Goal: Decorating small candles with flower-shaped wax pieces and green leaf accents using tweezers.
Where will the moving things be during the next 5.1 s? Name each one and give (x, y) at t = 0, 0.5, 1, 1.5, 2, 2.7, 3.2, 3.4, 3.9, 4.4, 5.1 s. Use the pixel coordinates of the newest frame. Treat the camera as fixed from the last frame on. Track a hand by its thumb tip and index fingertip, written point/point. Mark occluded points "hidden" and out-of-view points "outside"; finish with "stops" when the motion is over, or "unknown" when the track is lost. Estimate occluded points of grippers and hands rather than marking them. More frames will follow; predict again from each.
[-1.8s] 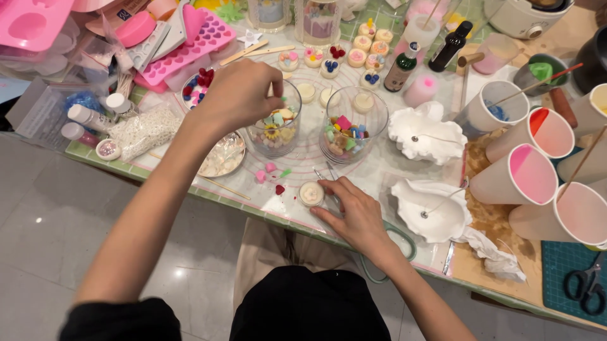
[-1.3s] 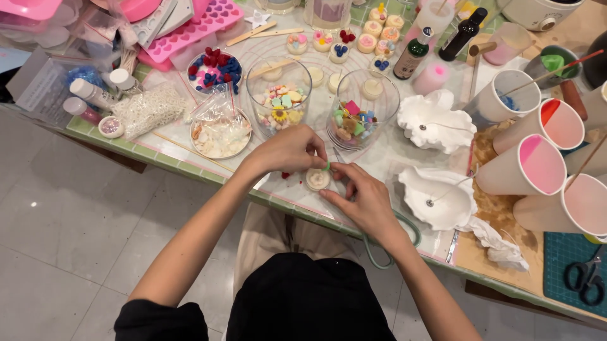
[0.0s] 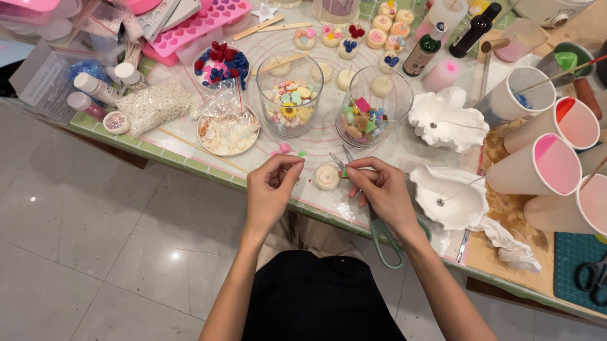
left hand: (301, 167)/(302, 164) (301, 169)/(304, 166) (303, 172)/(305, 167) (320, 188)/(315, 163) (326, 193)/(323, 168) (329, 192)/(324, 171) (330, 192)/(324, 171) (331, 192)/(324, 172) (326, 190)/(317, 158) (324, 191)/(317, 160) (328, 189)/(322, 163)

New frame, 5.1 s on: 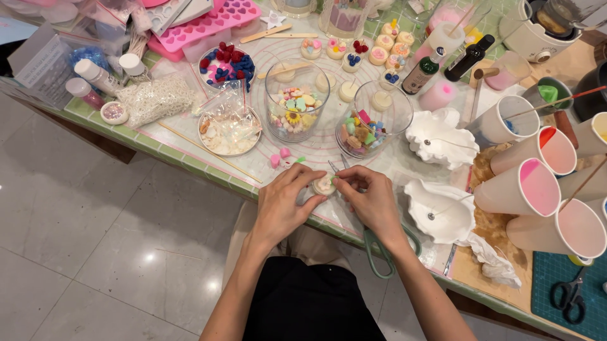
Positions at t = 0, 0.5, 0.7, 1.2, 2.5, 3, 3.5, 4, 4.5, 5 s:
small round cream candle: (323, 185) (324, 183) (324, 184) (324, 183) (322, 189) (338, 130) (321, 28) (324, 26) (401, 143) (377, 189)
green wax leaf: (333, 180) (333, 181) hidden hidden (332, 191) (358, 135) (335, 21) (339, 14) (430, 125) (402, 169)
left hand: (325, 200)/(322, 173) (326, 197)/(322, 178) (326, 197)/(322, 178) (325, 197)/(322, 178) (325, 208)/(324, 154) (333, 152)/(357, 82) (311, 38)/outside (326, 43)/outside (398, 172)/(423, 113) (396, 168)/(398, 158)
right hand: (336, 181)/(337, 180) (337, 181)/(338, 181) (336, 180)/(337, 181) (336, 179)/(336, 179) (345, 189)/(340, 178) (344, 190)/(339, 179) (343, 182)/(343, 172) (343, 191)/(342, 179) (404, 165)/(369, 154) (408, 175)/(365, 176)

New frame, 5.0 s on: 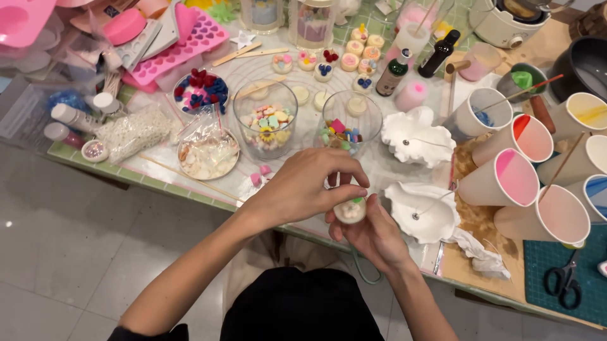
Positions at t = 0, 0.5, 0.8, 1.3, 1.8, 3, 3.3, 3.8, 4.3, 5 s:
small round cream candle: (350, 209) (347, 209) (346, 208) (345, 207) (333, 198) (305, 202) stops
green wax leaf: (358, 200) (353, 200) (354, 200) (353, 199) (339, 189) (312, 195) stops
left hand: (360, 193)/(362, 182) (352, 195)/(353, 188) (353, 195)/(352, 187) (352, 193)/(351, 188) (318, 186)/(323, 176) (305, 210)/(304, 195) (307, 212)/(304, 198) stops
right hand: (378, 192)/(338, 197) (374, 193)/(334, 202) (372, 193)/(332, 201) (370, 193)/(331, 199) (350, 189)/(324, 187) (317, 196)/(315, 187) (315, 197)/(314, 188) (314, 195)/(313, 189) (316, 195)/(316, 193) (315, 194)/(317, 195)

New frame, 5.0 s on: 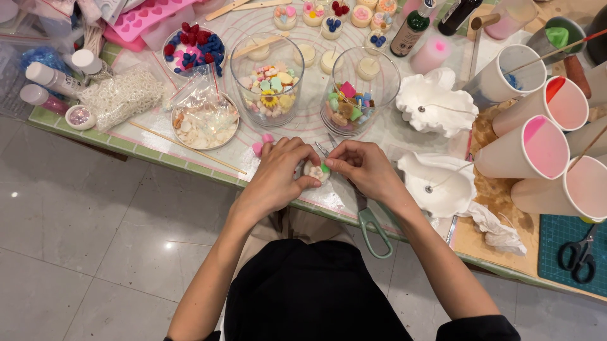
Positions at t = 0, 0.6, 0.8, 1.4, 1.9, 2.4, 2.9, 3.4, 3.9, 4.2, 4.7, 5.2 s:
right hand: (328, 163)/(330, 164) (326, 162)/(328, 161) (328, 160)/(330, 160) (326, 164)/(329, 161) (326, 165)/(324, 154) (325, 169)/(327, 160) (325, 169)/(329, 162) (325, 170)/(328, 163) (328, 166)/(328, 159) stops

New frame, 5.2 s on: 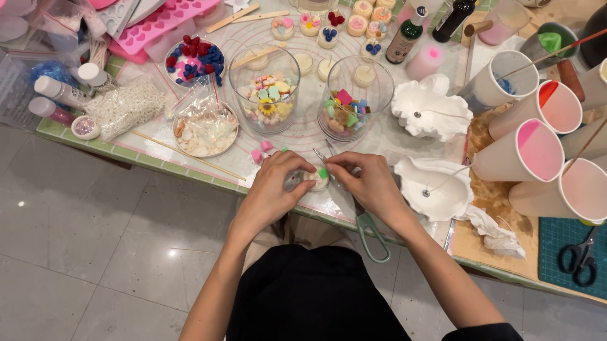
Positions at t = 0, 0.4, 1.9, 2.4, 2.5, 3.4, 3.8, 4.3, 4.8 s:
left hand: (313, 186)/(311, 173) (316, 185)/(312, 174) (312, 194)/(307, 155) (312, 194)/(308, 159) (313, 194)/(308, 165) (312, 192)/(309, 172) (313, 192)/(309, 174) (313, 192)/(309, 170) (311, 190)/(301, 145)
right hand: (330, 168)/(328, 162) (325, 173)/(326, 165) (326, 179)/(322, 165) (327, 178)/(323, 165) (328, 178)/(324, 162) (324, 190)/(321, 162) (323, 190)/(320, 165) (327, 176)/(322, 157) (324, 178)/(325, 165)

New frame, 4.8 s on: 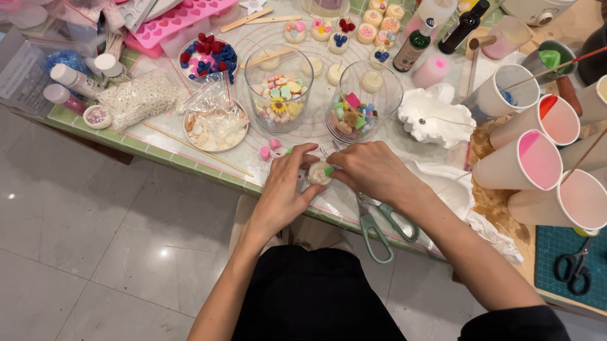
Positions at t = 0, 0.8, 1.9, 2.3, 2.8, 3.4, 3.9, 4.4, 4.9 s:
long wooden skewer: (197, 150) (197, 150) (197, 150) (197, 150) (197, 150) (210, 164) (250, 188) (255, 187) (267, 178)
left hand: (321, 189)/(314, 145) (321, 189)/(314, 145) (323, 179)/(319, 169) (323, 177)/(319, 168) (321, 184)/(317, 163) (218, 175)/(228, 166) (286, 195)/(299, 191) (305, 185)/(304, 168) (292, 169)/(295, 178)
right hand: (334, 179)/(335, 166) (337, 174)/(344, 173) (330, 187)/(327, 162) (330, 187)/(327, 161) (329, 193)/(323, 156) (321, 188)/(330, 153) (334, 211)/(331, 199) (343, 194)/(338, 197) (333, 182)/(334, 158)

